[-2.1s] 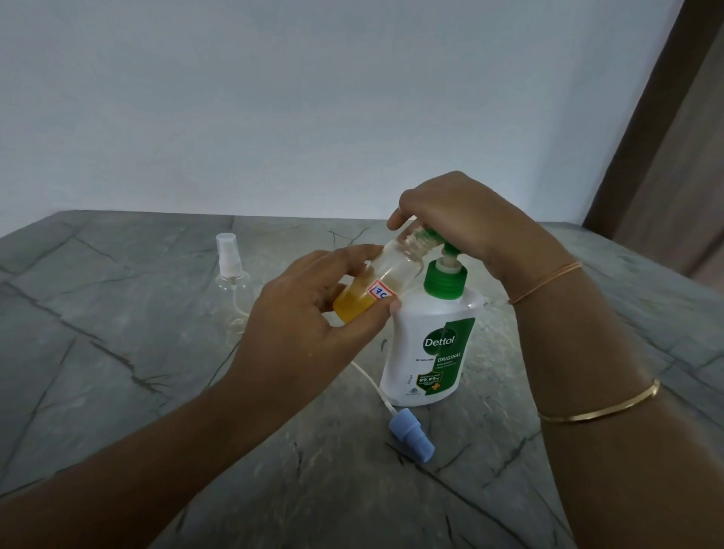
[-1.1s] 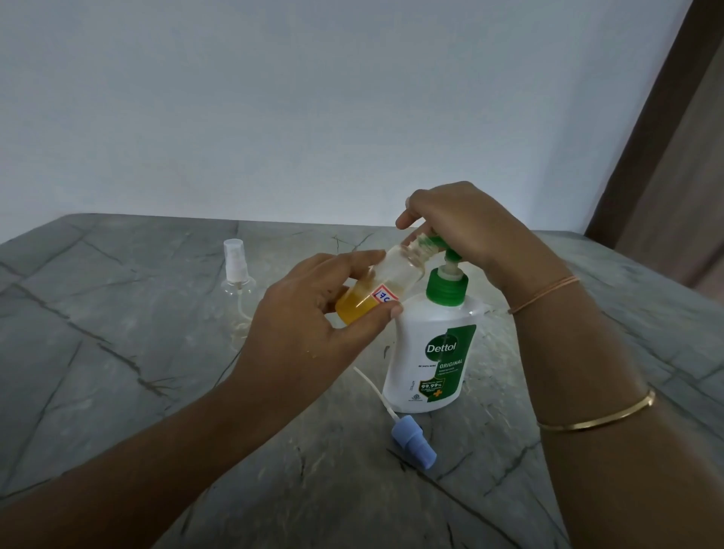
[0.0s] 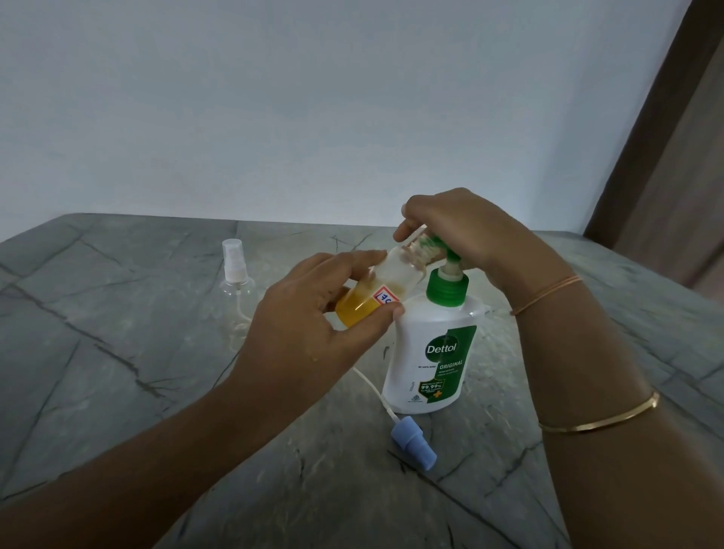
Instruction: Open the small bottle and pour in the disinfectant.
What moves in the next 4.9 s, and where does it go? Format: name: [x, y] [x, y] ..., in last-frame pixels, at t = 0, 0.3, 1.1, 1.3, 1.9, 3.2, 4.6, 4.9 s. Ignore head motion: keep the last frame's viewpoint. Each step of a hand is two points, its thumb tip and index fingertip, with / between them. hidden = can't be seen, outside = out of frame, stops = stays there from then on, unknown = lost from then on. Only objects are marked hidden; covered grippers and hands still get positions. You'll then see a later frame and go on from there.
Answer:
small clear bottle with red-edged sticker: [379, 286] [379, 296] [379, 286] [384, 301] [384, 290] stops
left hand: [400, 304]/[384, 251] [399, 309]/[390, 257] [399, 301]/[385, 252] [403, 316]/[389, 273] [404, 306]/[389, 254] [401, 315]/[390, 267] stops
right hand: [406, 211]/[396, 232] [399, 242]/[399, 253] [411, 224]/[403, 239] [416, 246]/[412, 264] [411, 212]/[393, 230] [406, 240]/[402, 250] [423, 229]/[410, 234] [413, 230]/[401, 239]

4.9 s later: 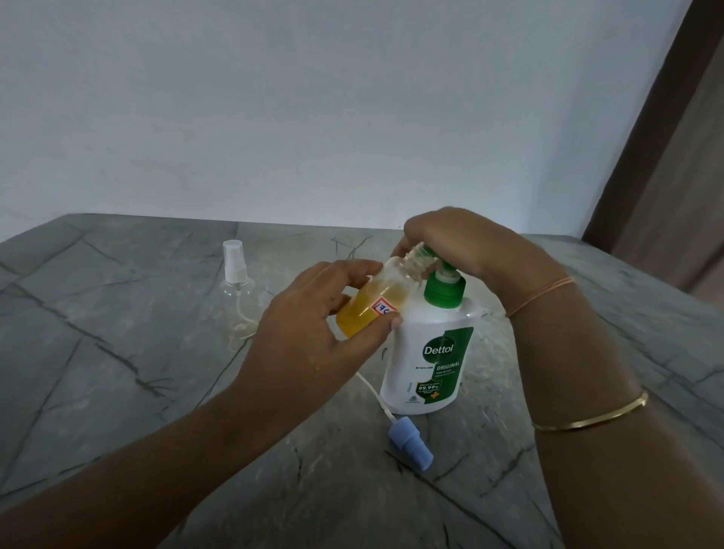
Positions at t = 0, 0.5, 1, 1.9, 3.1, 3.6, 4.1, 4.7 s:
right hand: [409, 233]/[398, 242] [395, 237]/[387, 244] [397, 217]/[384, 226] [401, 225]/[390, 234] [399, 252]/[397, 254] [405, 220]/[384, 238] [404, 240]/[401, 252] [408, 239]/[393, 253]

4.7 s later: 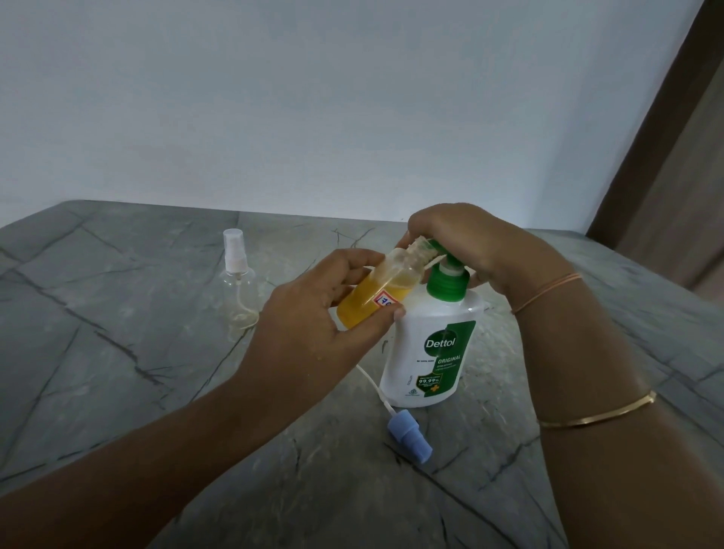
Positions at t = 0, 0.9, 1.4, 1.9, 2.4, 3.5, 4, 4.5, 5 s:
right hand: [413, 232]/[397, 245] [403, 238]/[399, 246] [407, 213]/[384, 230] [403, 240]/[396, 252] [408, 220]/[386, 239] [406, 240]/[394, 252] [410, 218]/[384, 231] [410, 233]/[405, 245] [407, 217]/[390, 235]

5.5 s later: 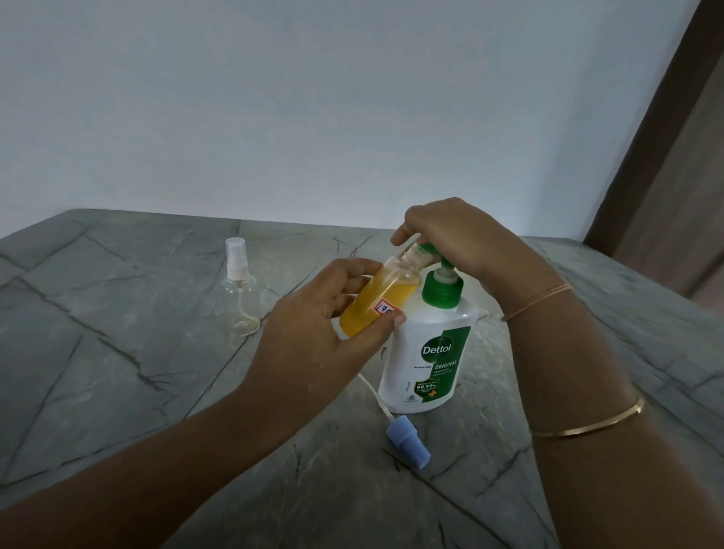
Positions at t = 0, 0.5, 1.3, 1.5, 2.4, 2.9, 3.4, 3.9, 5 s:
right hand: [406, 220]/[387, 240] [409, 242]/[399, 250] [414, 237]/[402, 248] [413, 246]/[401, 256] [411, 240]/[404, 257] [417, 230]/[401, 243] [413, 233]/[396, 246] [410, 248]/[407, 253] [414, 231]/[399, 244]

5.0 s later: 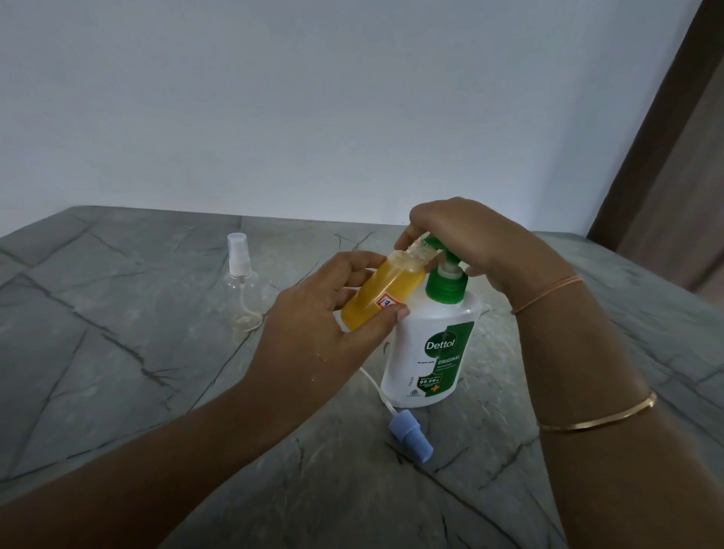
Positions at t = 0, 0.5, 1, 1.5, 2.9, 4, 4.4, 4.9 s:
left hand: [415, 309]/[388, 259] [421, 313]/[393, 264] [414, 312]/[394, 266] [419, 307]/[396, 262] [409, 307]/[389, 259] [413, 309]/[398, 271] stops

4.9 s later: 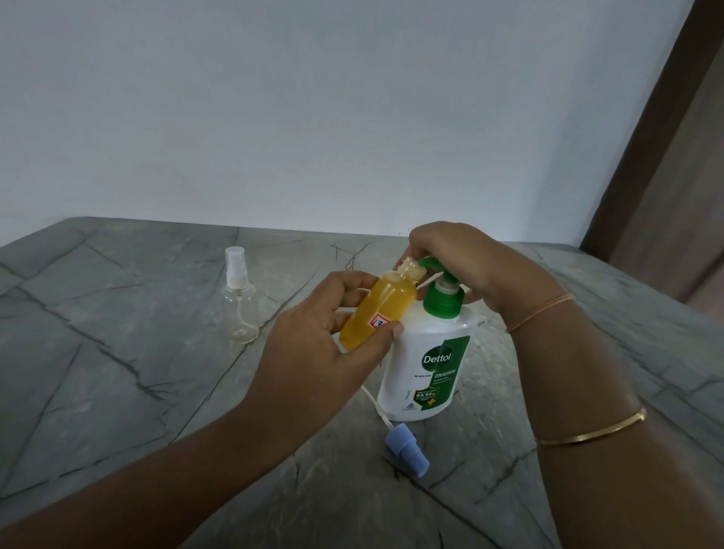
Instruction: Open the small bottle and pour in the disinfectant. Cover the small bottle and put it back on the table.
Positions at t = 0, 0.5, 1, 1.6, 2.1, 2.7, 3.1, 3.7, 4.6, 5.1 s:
small clear bottle with red-edged sticker: [379, 308] [378, 312] [380, 312] [351, 341] [329, 372] [331, 385] stops
blue spray cap with tube: [406, 448] [406, 448] [406, 448] [406, 448] [406, 448] [403, 404] [419, 381] [374, 323] [332, 343] [329, 344]
left hand: [406, 330]/[391, 287] [405, 331]/[388, 291] [406, 332]/[385, 290] [373, 360]/[353, 322] [355, 378]/[322, 343] [361, 392]/[326, 359] [362, 396]/[325, 356] [365, 393]/[327, 354] [363, 394]/[327, 363] [361, 395]/[325, 362]
right hand: [409, 249]/[394, 264] [413, 241]/[395, 255] [409, 246]/[389, 261] [476, 152]/[443, 196] [348, 310]/[370, 338] [382, 396]/[394, 372] [389, 378]/[388, 373] [358, 327]/[337, 317] [315, 340]/[333, 336] [313, 335]/[331, 337]

